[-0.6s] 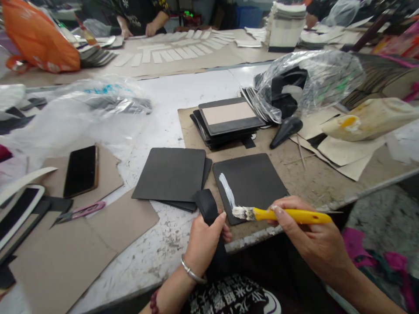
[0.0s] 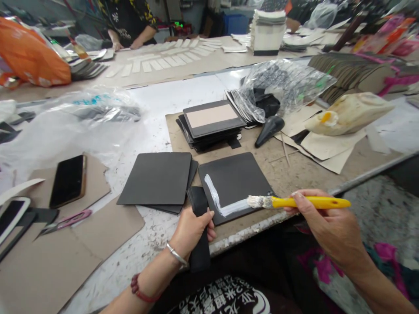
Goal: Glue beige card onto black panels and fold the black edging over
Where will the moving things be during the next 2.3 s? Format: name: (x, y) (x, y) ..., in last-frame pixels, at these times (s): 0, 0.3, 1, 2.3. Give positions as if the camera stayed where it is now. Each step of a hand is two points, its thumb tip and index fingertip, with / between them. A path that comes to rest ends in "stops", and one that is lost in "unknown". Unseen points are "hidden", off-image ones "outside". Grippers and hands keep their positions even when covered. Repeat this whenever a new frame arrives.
yellow-handled glue brush: (297, 202) (324, 190) (288, 169) (302, 221)
black edging strip: (200, 225) (200, 223) (194, 212) (196, 225)
left hand: (217, 211)/(212, 217) (219, 210)/(212, 220) (210, 206)/(206, 219) (213, 212)/(209, 219)
right hand: (295, 194)/(291, 196) (324, 181)/(319, 184) (283, 164)/(280, 167) (294, 216)/(287, 214)

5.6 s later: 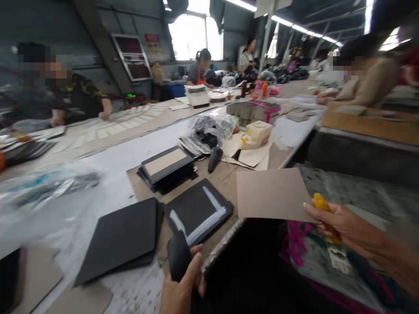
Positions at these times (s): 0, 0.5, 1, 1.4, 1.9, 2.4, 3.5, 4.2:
yellow-handled glue brush: (330, 230) (236, 228) (210, 226) (221, 180) (215, 186) (221, 195) stops
black edging strip: (179, 263) (145, 272) (140, 257) (115, 281) (150, 254) (162, 240) stops
beige card sheet: (273, 194) (193, 220) (181, 260) (186, 207) (187, 212) (198, 214) stops
left hand: (197, 249)/(197, 245) (156, 246)/(155, 275) (154, 269)/(140, 278) (138, 246)/(144, 247) (164, 231)/(161, 252) (178, 231)/(176, 246) (177, 231)/(176, 238) (178, 229)/(175, 238)
right hand: (302, 206)/(312, 217) (222, 226)/(235, 240) (193, 240)/(201, 244) (200, 185)/(213, 189) (204, 190)/(213, 195) (215, 201)/(221, 200) stops

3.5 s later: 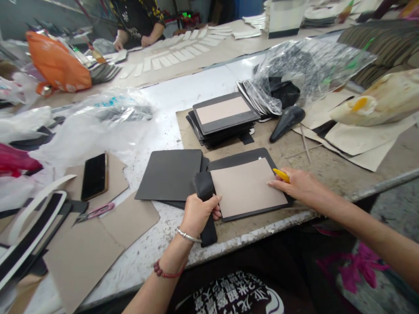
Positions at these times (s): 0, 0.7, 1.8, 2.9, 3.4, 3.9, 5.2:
yellow-handled glue brush: (283, 176) (282, 176) (277, 177) stops

